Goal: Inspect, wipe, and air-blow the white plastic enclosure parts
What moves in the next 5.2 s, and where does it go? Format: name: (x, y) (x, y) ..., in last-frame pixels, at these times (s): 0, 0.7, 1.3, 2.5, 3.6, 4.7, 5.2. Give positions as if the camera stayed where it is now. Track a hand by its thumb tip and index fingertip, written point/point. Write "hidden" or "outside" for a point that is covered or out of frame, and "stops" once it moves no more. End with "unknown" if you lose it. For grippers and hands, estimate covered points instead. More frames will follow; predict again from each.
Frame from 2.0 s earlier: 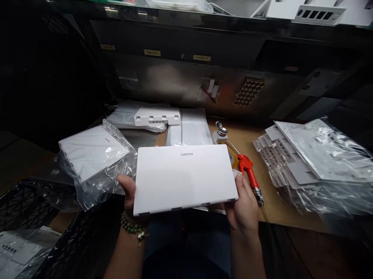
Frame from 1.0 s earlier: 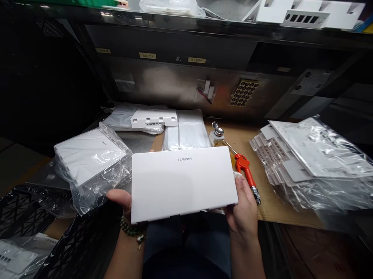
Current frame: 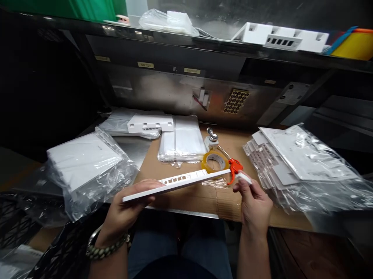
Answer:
white plastic enclosure cover: (178, 184) (195, 184) (174, 170) (164, 170) (158, 172) (169, 189) (180, 184)
small white wiping pad: (243, 178) (270, 168) (234, 161) (152, 210) (216, 180) (229, 145) (214, 151)
left hand: (155, 192)/(158, 189) (121, 182)/(146, 161) (156, 179)/(164, 156) (157, 178)/(139, 152) (125, 186)/(127, 155) (129, 207)/(133, 167) (163, 204)/(152, 162)
right hand: (240, 179)/(239, 175) (279, 171)/(256, 160) (230, 163)/(233, 151) (158, 211)/(154, 210) (215, 181)/(213, 179) (231, 150)/(228, 147) (217, 155)/(217, 152)

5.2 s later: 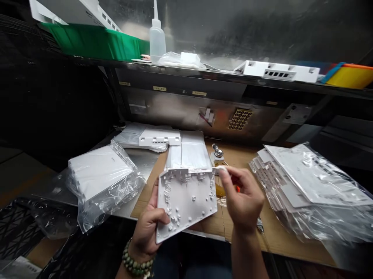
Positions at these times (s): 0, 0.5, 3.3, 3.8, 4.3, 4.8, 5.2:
white plastic enclosure cover: (186, 200) (177, 210) outside (124, 262) (167, 237) (240, 206) (254, 207)
small white wiping pad: (220, 169) (179, 179) hidden hidden hidden hidden hidden
red air blow gun: (237, 188) (237, 188) hidden (239, 231) (245, 183) hidden hidden
left hand: (170, 219)/(161, 176) (179, 223)/(163, 180) outside unknown
right hand: (223, 173)/(222, 170) (186, 181)/(183, 176) unknown

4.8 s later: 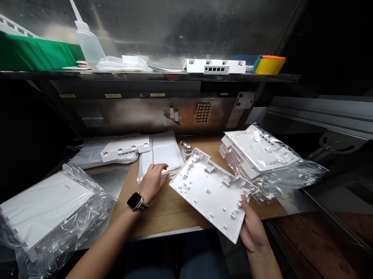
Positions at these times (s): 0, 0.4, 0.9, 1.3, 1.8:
white plastic enclosure cover: (212, 193) (223, 190) (207, 184) (199, 182) (190, 179)
left hand: (171, 173)/(170, 170) (165, 164)/(164, 158) (165, 160)/(164, 158) stops
right hand: (240, 194)/(228, 189) (254, 196)/(240, 188) (227, 192)/(219, 187) (216, 192)/(212, 186) (199, 193)/(197, 189)

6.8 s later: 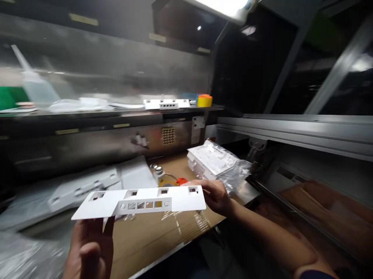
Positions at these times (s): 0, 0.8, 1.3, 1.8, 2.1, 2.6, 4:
white plastic enclosure cover: (141, 201) (107, 247) (119, 242) (122, 242) (128, 240) (134, 242) (146, 222)
left hand: (87, 237)/(93, 196) (63, 278)/(48, 244) (81, 277)/(54, 251) (81, 277)/(57, 253) outside/(54, 259) (74, 244)/(107, 229) unknown
right hand: (200, 192)/(187, 185) (165, 222)/(157, 212) (166, 222)/(162, 209) (166, 223)/(161, 209) (170, 222)/(165, 212) (172, 222)/(167, 212) (180, 200)/(184, 197)

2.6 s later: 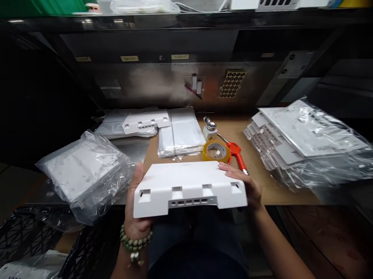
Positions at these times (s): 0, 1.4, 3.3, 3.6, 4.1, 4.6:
white plastic enclosure cover: (189, 185) (193, 170) (179, 177) (177, 179) (189, 180) (184, 177)
right hand: (229, 185)/(228, 174) (238, 166)/(239, 164) (229, 188)/(225, 180) (229, 185)/(227, 169) (231, 179)/(230, 171) unknown

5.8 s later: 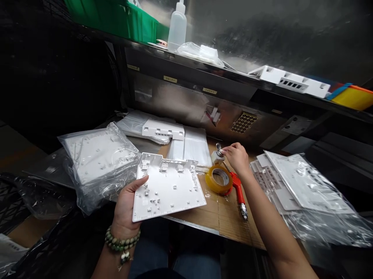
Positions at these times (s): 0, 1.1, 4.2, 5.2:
white plastic enclosure cover: (168, 187) (181, 175) (171, 201) (176, 199)
small white wiping pad: (221, 150) (168, 209) (236, 169) (223, 177)
left hand: (150, 181)/(156, 173) (170, 167)/(179, 158) (136, 203)/(132, 191) (148, 202)/(154, 176)
right hand: (223, 151)/(222, 151) (174, 208)/(169, 204) (239, 173)/(239, 169) (225, 181)/(225, 177)

